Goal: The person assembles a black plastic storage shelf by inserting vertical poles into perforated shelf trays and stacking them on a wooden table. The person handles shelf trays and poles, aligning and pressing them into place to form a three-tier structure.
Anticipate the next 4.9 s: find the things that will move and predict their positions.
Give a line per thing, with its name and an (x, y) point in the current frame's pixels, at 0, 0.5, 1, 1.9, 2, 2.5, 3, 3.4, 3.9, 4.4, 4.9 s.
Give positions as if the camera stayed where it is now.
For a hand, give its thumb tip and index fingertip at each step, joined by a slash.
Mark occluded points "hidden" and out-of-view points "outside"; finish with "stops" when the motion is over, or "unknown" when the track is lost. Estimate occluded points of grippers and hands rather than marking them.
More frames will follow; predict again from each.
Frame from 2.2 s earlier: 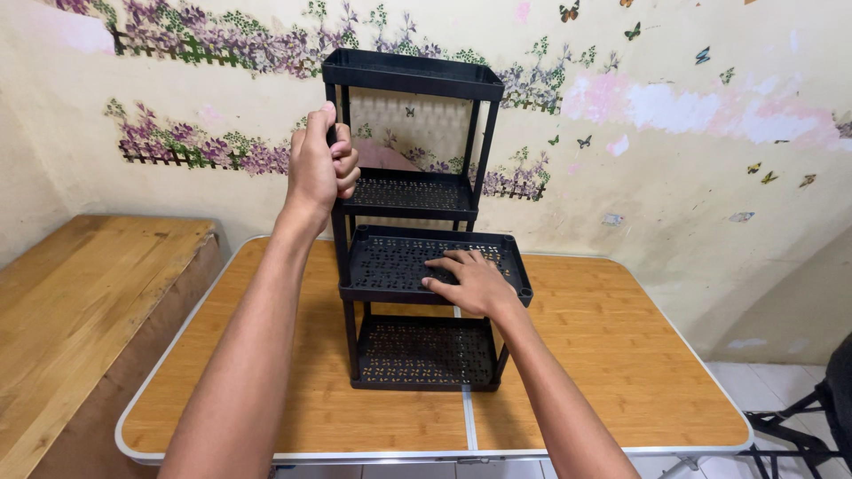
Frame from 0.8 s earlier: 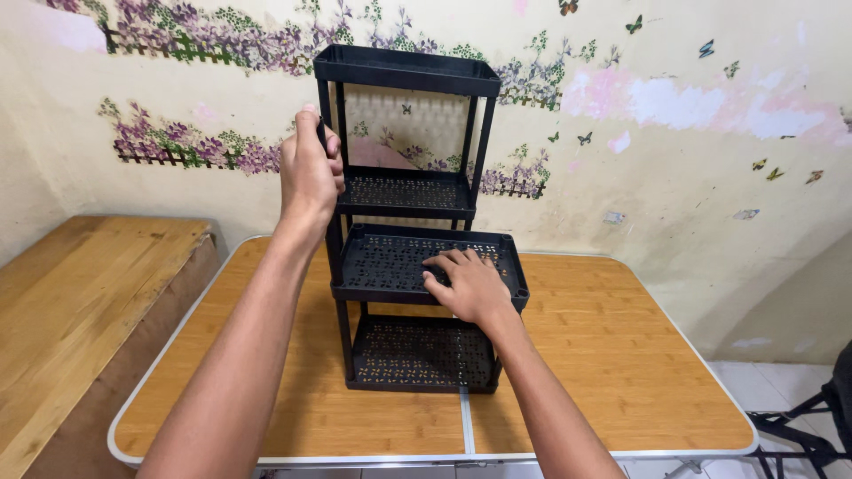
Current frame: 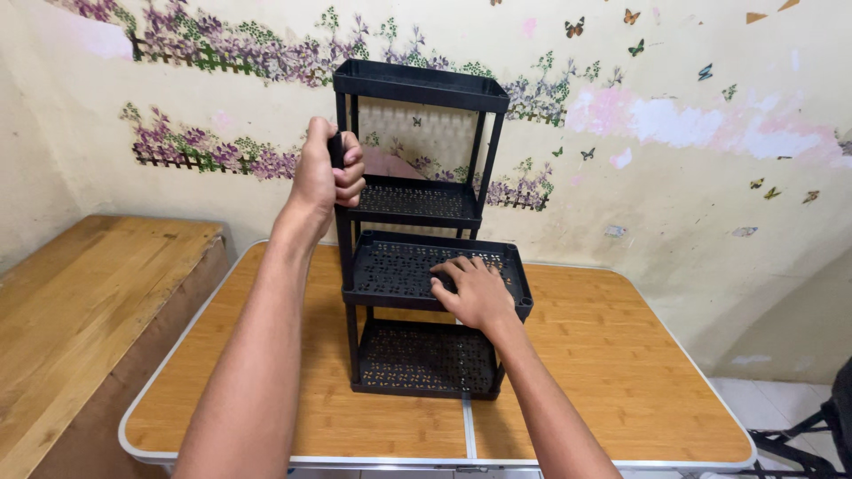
left hand: (330, 120)/(342, 160) (345, 128)/(359, 164) (342, 125)/(338, 159) (339, 124)/(335, 159) (339, 122)/(330, 157) (340, 190)/(358, 220) (321, 196)/(341, 236) (339, 209)/(351, 227) (321, 205)/(340, 243) (345, 137)/(348, 165) (326, 129)/(345, 171)

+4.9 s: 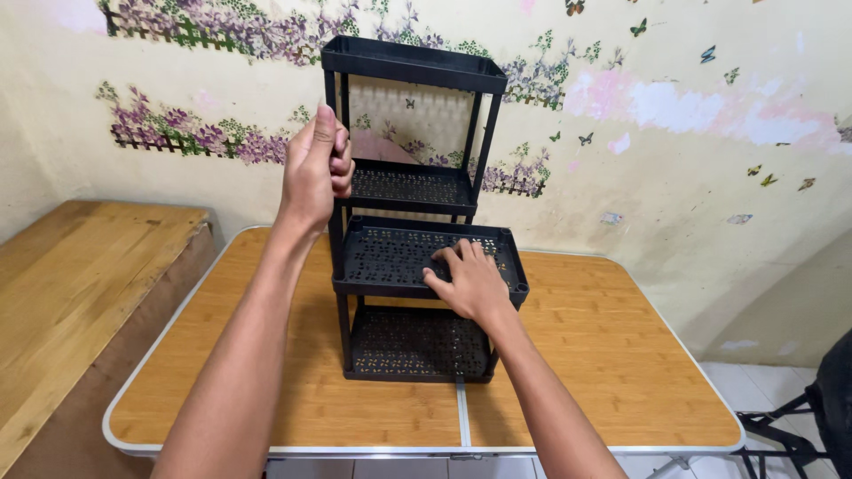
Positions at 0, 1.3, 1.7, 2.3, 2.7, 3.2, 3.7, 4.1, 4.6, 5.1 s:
left hand: (317, 107)/(337, 153) (347, 232)/(349, 213) (349, 211)/(345, 212) (350, 135)/(339, 184) (341, 156)/(354, 192) (344, 163)/(348, 194) (351, 184)/(337, 221) (348, 189)/(344, 225) (343, 197)/(341, 234) (344, 214)/(345, 228)
right hand: (426, 274)/(440, 258) (425, 273)/(437, 253) (426, 271)/(438, 254) (427, 271)/(439, 257) (428, 270)/(439, 256) (427, 269)/(438, 257) (427, 270)/(440, 258) (430, 268)/(443, 259) (428, 268)/(443, 260) (475, 287)/(484, 283)

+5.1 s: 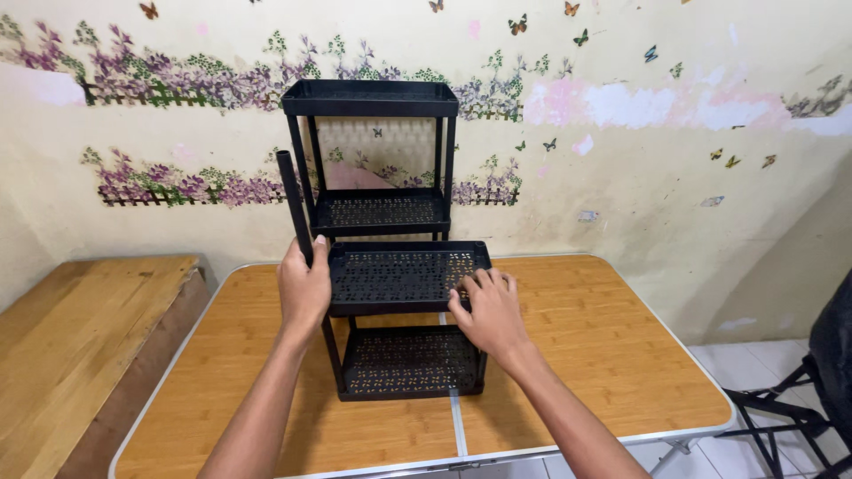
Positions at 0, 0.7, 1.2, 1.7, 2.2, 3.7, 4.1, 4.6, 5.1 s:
black plastic pole: hidden hidden (512, 305) (509, 317) (512, 321) (556, 279) (528, 172) (446, 196) (422, 190)
black two-tier perforated shelf unit: (406, 314) (407, 311) (407, 311) (407, 311) (407, 311) (407, 311) (407, 311) (407, 311) (388, 327)
left hand: (321, 239)/(324, 252) (535, 335)/(538, 329) (553, 348)/(549, 330) (550, 368)/(532, 346) (546, 377)/(543, 363) (548, 344)/(550, 320) (518, 249)/(506, 215) (461, 213)/(457, 200) (432, 189)/(434, 193)
right hand: (453, 292)/(463, 288) (691, 411)/(606, 405) (754, 402)/(710, 404) (714, 382)/(686, 370) (567, 361)/(554, 355) (543, 306)/(537, 303) (511, 241)/(508, 225) (471, 271)/(487, 239) (462, 297)/(484, 249)

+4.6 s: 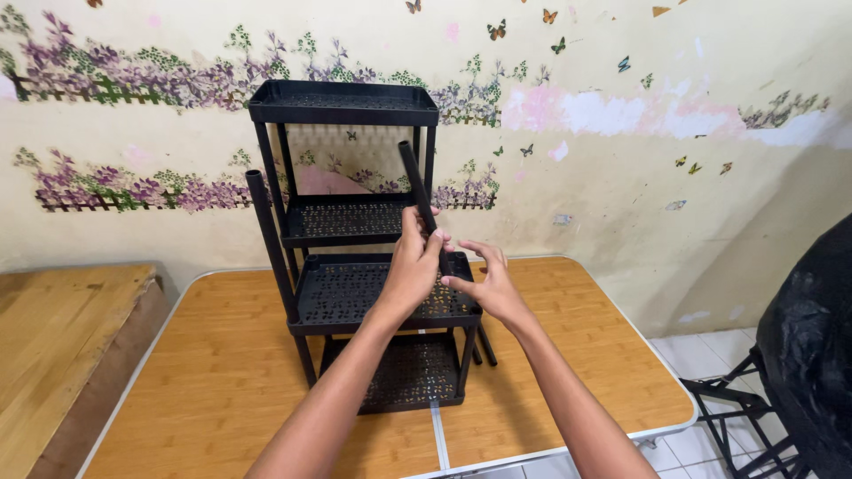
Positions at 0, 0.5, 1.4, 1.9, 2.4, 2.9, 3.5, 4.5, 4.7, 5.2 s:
black plastic pole: (425, 209) (400, 201) (411, 203) (423, 204) (427, 204) (434, 205) (435, 202) (440, 206) (434, 202) (432, 209)
black two-tier perforated shelf unit: (386, 327) (365, 337) (351, 344) stops
left hand: (440, 227)/(436, 213) (410, 202)/(413, 205) (422, 188)/(417, 205) (436, 189)/(428, 211) (443, 192)/(436, 214) (401, 270)/(395, 256) (398, 272)/(394, 262) stops
right hand: (450, 282)/(465, 249) (440, 306)/(462, 257) (431, 280)/(428, 261) (431, 279)/(431, 260) (431, 280)/(432, 262) (437, 287)/(437, 268) (459, 145)/(431, 151) (449, 133)/(452, 169) (440, 129)/(431, 159) (438, 136)/(432, 170)

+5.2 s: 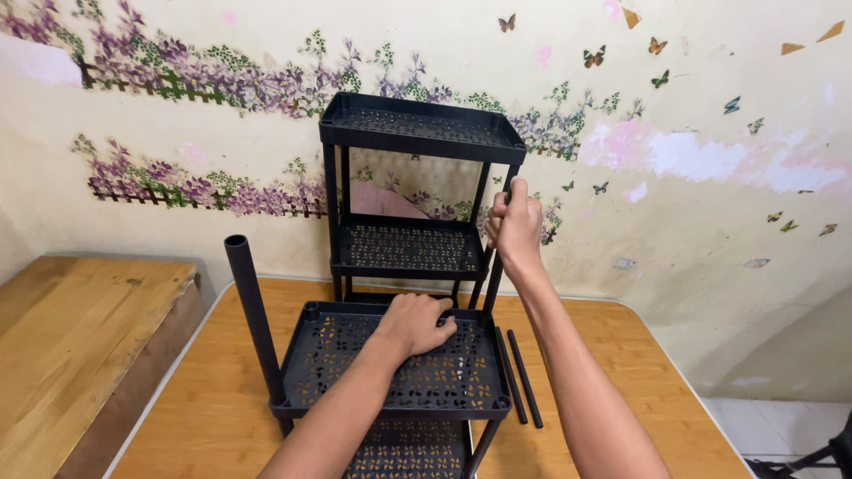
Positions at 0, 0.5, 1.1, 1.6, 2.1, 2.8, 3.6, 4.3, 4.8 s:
black plastic pole: (501, 255) (507, 250) (501, 254) (503, 252) (506, 253) (508, 251) (557, 267) stops
black two-tier perforated shelf unit: (391, 391) (394, 390) (395, 390) (388, 389) (397, 392) (391, 385) (430, 396) stops
left hand: (451, 319)/(445, 309) (453, 319)/(440, 312) (458, 323)/(444, 313) (435, 326)/(416, 294) (418, 334)/(408, 294) (416, 329)/(406, 296) (449, 315)/(445, 310) (450, 323)/(442, 315) (450, 322)/(441, 315)
right hand: (522, 176)/(510, 215) (530, 175)/(522, 212) (513, 181)/(513, 215) (523, 179)/(517, 211) (533, 184)/(508, 222) (532, 180)/(525, 223) (584, 191)/(572, 218) (591, 196)/(569, 228) (589, 192)/(584, 230)

